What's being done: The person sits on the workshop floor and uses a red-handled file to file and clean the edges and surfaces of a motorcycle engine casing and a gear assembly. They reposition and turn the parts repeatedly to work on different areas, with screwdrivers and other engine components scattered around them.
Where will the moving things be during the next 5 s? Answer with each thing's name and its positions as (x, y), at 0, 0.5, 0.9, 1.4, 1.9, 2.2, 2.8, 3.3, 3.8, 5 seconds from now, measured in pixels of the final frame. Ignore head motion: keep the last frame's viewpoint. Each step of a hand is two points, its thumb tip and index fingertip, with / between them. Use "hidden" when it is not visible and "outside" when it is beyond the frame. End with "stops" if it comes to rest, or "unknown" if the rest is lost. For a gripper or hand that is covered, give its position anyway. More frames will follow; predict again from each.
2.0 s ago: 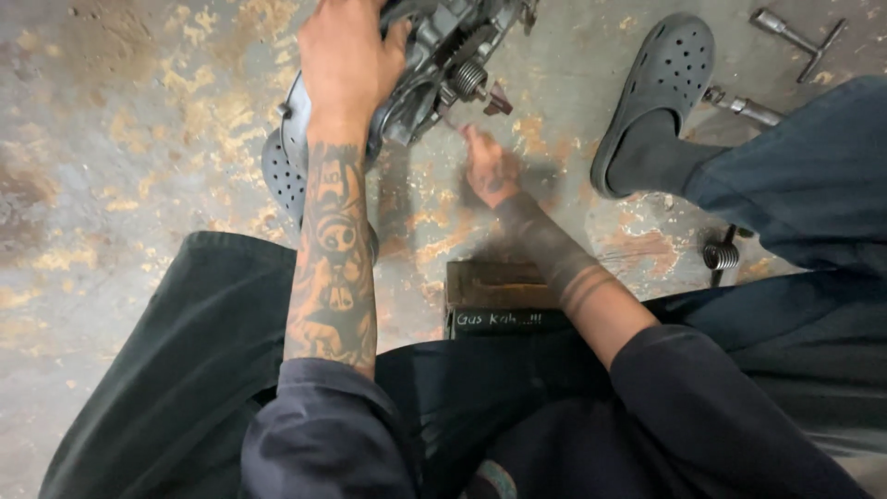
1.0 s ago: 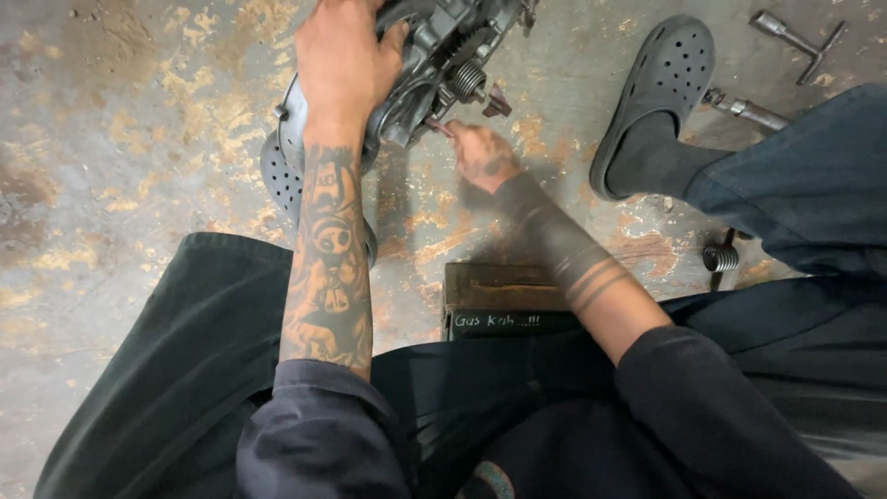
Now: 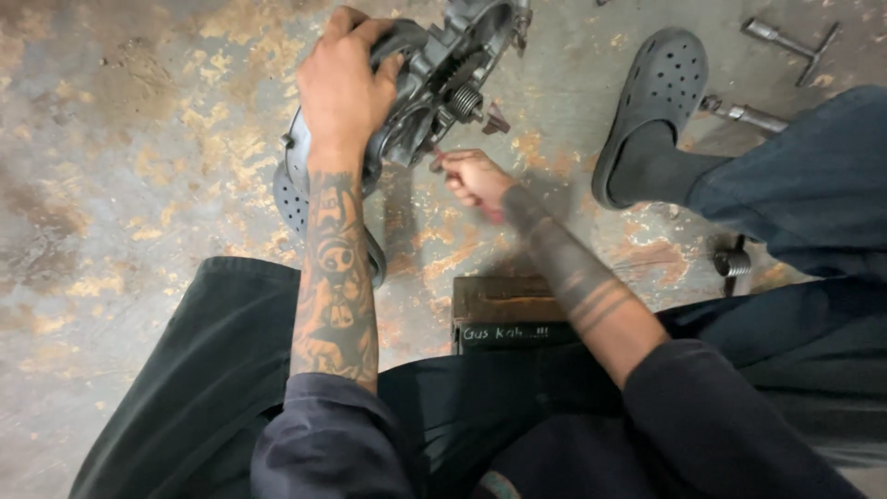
red-handled file: (446, 166) (455, 145) (434, 127) (438, 133) (416, 138) (466, 77) (487, 59) (519, 27) (517, 8) (510, 3)
left hand: (390, 61)/(387, 26) (387, 61)/(388, 28) (384, 62)/(385, 27) (384, 59)/(382, 24) (383, 57)/(383, 30) (372, 42)/(377, 38) (374, 53)/(376, 33) (382, 52)/(386, 33) stops
right hand: (447, 162)/(433, 167) (461, 149)/(451, 150) (434, 145)/(428, 135) (435, 148)/(432, 145) (429, 143)/(419, 130) (462, 103)/(451, 82) (458, 38)/(467, 51) (516, 46)/(501, 57) (522, 33)/(518, 32) (518, 11)/(523, 20)

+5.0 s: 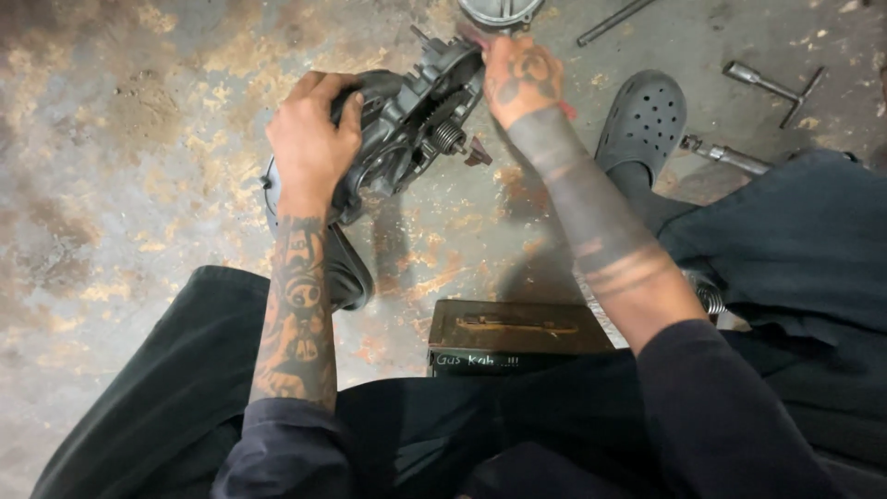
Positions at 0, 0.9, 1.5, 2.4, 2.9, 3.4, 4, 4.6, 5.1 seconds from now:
grey metal engine casing: (388, 125) (382, 137) (377, 135) (378, 152) (382, 146) (390, 150) (399, 145) (402, 135) (396, 127)
red-handled file: (485, 44) (471, 62) (503, 38) (437, 125) (459, 106) (453, 119) (508, 102) (498, 110) (506, 71)
left hand: (353, 101)/(354, 86) (354, 107)/(357, 88) (354, 111)/(356, 92) (358, 120)/(358, 106) (359, 115)/(358, 100) (358, 119)/(358, 100) (364, 116)/(364, 104) (362, 116)/(364, 98) (359, 105)/(362, 90)
right hand: (492, 53)/(499, 60) (482, 61)/(502, 74) (468, 46)/(476, 50) (453, 128)/(459, 130) (466, 130)/(464, 107) (461, 130)/(465, 122) (504, 110)/(500, 116) (493, 121)/(498, 141) (505, 101)/(513, 101)

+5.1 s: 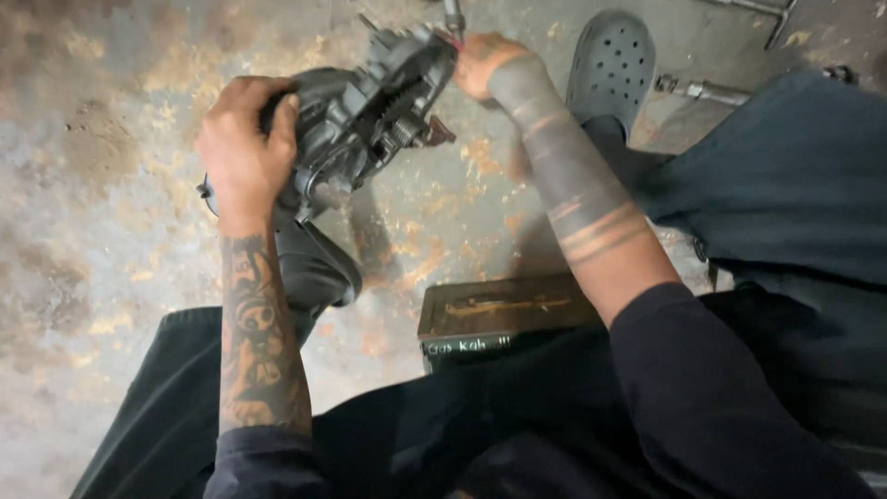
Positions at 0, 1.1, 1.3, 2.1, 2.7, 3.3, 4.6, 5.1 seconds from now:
grey metal engine casing: (333, 128) (313, 146) (312, 146) (317, 151) stops
red-handled file: (456, 43) (425, 44) (417, 72) (381, 115) (386, 109) (377, 127) (442, 52) (400, 110)
right hand: (460, 76)/(469, 74) (449, 80)/(450, 56) (428, 105)/(430, 105) (392, 142)/(396, 128) (396, 145)/(402, 132) (396, 131)/(402, 149) (423, 67)/(408, 56) (365, 125)/(386, 117)

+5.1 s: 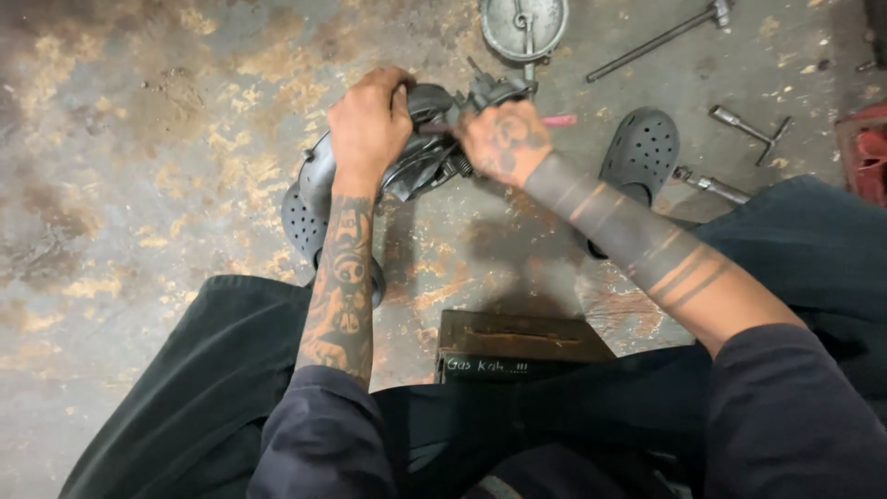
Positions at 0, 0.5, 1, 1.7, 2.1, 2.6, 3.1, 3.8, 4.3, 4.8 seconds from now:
grey metal engine casing: (420, 139) (422, 137) (422, 145) (400, 146) (401, 143) (403, 146) (401, 142) (394, 141) stops
red-handled file: (492, 125) (506, 125) (493, 131) (463, 145) (456, 136) (448, 172) (493, 145) (442, 163) (444, 160) (462, 151)
left hand: (398, 93)/(405, 83) (392, 99)/(406, 82) (391, 104)/(406, 85) (357, 110)/(353, 112) (347, 114)/(348, 112) (345, 113)/(345, 108) (327, 112)/(335, 108) stops
right hand: (459, 128)/(475, 128) (466, 128)/(481, 128) (467, 134)/(477, 131) (474, 154)/(480, 159) (455, 153)/(458, 165) (449, 182)/(448, 180) (496, 160)/(493, 151) (451, 171)/(459, 175) (455, 169)/(461, 171) (461, 166)/(468, 169)

